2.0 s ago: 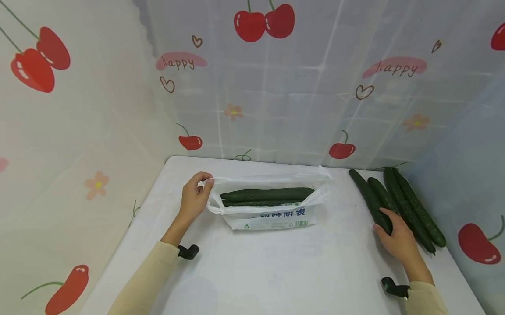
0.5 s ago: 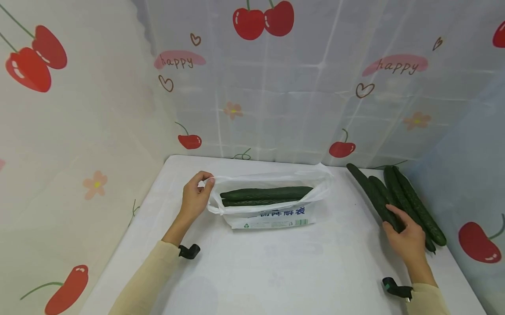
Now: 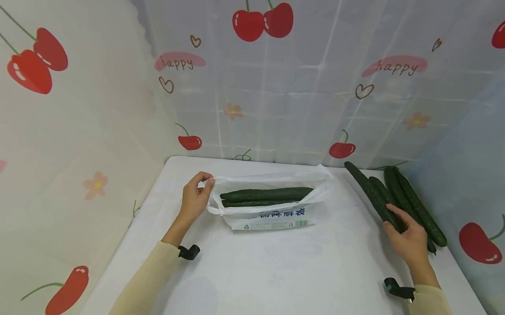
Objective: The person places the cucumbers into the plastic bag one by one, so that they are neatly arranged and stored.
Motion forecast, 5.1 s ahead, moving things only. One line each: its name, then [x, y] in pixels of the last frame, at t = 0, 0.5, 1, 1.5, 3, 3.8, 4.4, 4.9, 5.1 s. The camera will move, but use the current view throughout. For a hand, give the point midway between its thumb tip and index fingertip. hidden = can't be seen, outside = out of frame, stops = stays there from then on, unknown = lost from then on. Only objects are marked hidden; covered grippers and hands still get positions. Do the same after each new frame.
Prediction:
long green cucumber: [376, 199] [376, 197] [375, 193] [369, 187] [335, 178] [292, 196] [268, 199] [262, 205] [263, 203]
right hand: [389, 212] [389, 210] [388, 206] [385, 202] [359, 198] [318, 208] [293, 201] [284, 202] [285, 198]

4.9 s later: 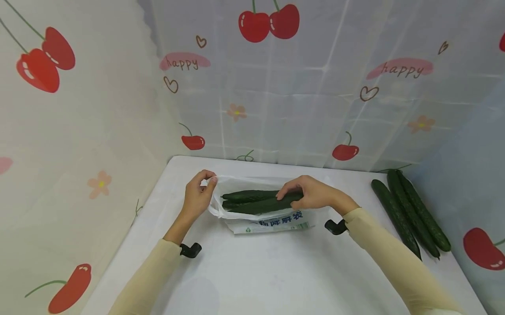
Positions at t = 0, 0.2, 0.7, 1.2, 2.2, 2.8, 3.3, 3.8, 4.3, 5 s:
long green cucumber: [265, 206] [266, 204] [268, 203] [271, 203] [279, 209] stops
right hand: [287, 203] [288, 199] [291, 201] [297, 200] [305, 204] [313, 205] [356, 197] [396, 208] [409, 220] [406, 225]

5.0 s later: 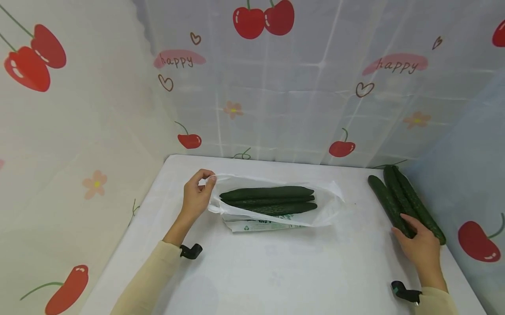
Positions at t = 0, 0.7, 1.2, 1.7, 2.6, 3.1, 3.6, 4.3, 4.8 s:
smooth green cucumber: [395, 215] [395, 215] [395, 214] [395, 212] [391, 204] [389, 198] [383, 191] [374, 179] [363, 171]
right hand: [402, 221] [403, 221] [406, 221] [408, 221] [405, 216] [405, 211] [400, 204] [390, 193] [381, 185]

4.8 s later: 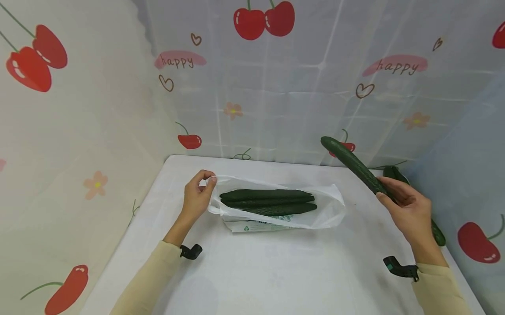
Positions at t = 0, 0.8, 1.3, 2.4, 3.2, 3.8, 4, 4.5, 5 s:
smooth green cucumber: [363, 172] [339, 167] [325, 169] [284, 190] [270, 199] [264, 205] stops
right hand: [381, 186] [361, 180] [348, 183] [310, 199] [289, 203] [278, 205] [280, 205] [281, 206] [284, 211]

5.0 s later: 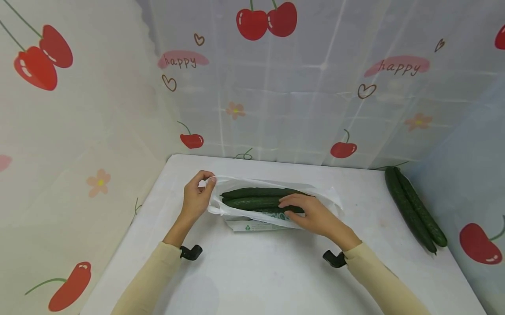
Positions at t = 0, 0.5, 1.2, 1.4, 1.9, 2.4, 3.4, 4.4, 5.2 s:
right hand: [285, 210] [320, 201] [381, 197] [396, 203] [417, 217] [414, 218] stops

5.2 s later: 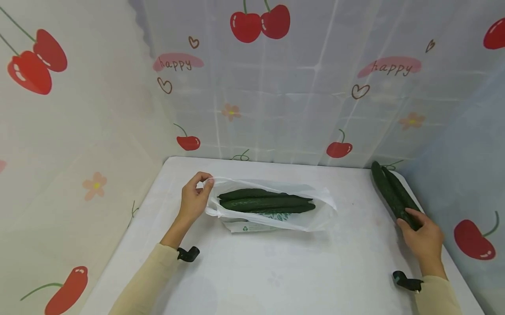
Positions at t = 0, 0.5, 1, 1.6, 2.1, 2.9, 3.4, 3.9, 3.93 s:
bumpy green cucumber: [396, 205] [390, 198] [381, 193] [369, 186] [359, 182] [342, 180] [325, 182] [302, 188] [300, 189]
right hand: [407, 214] [402, 210] [394, 205] [383, 201] [377, 199] [366, 199] [352, 201] [333, 206] [331, 207]

